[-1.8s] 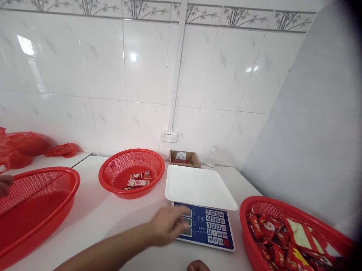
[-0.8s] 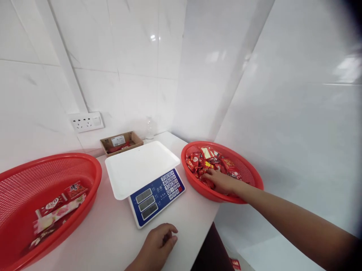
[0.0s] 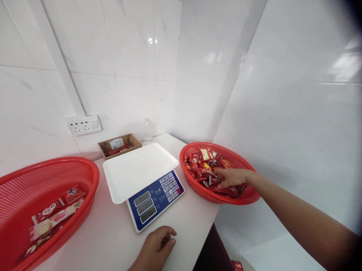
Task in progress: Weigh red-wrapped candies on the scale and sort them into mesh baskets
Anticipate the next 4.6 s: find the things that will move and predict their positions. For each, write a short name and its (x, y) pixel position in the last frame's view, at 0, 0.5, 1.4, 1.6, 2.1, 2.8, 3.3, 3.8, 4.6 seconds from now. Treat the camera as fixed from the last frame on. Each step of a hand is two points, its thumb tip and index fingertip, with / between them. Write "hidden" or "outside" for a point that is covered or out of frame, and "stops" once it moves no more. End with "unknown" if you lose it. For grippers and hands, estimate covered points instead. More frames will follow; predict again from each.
small red candy with white lettering: hidden (220, 167) (143, 164) (134, 171) (132, 171) (131, 165) stops
flat plain red packet: hidden (220, 178) (145, 173) (142, 176) (137, 177) stops
right hand: (219, 189)/(211, 175) (220, 171)/(215, 168) (148, 167)/(142, 163) (144, 169)/(140, 162) (134, 171)/(130, 169) (140, 170)/(136, 160) (217, 171)/(212, 167) (221, 165)/(217, 164) (209, 171)/(205, 166)

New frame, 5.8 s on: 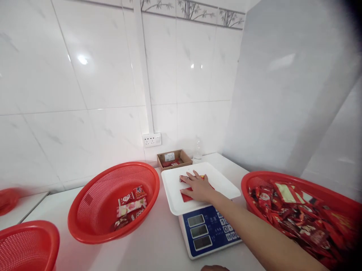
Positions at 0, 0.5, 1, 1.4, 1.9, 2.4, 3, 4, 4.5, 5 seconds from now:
bunch of dark red wrapped candies: hidden hidden hidden hidden hidden hidden hidden hidden (316, 225) (266, 182)
right hand: (181, 191)/(180, 177) (218, 180)/(217, 168) (320, 256)/(297, 230) (309, 256)/(284, 226) (294, 206)/(287, 203) (302, 198)/(302, 200) (300, 210)/(290, 206) (287, 217)/(290, 218) (319, 233)/(323, 229) (270, 186)/(277, 192)

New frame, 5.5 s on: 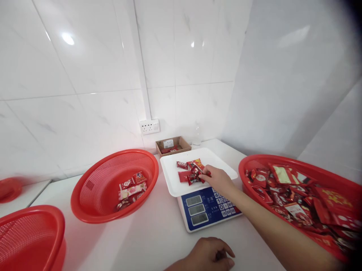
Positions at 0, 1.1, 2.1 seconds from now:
left hand: (232, 263)/(235, 257) (232, 265)/(236, 258) (220, 222)/(220, 212)
right hand: (201, 174)/(205, 178) (230, 191)/(228, 186) (232, 237)/(225, 234)

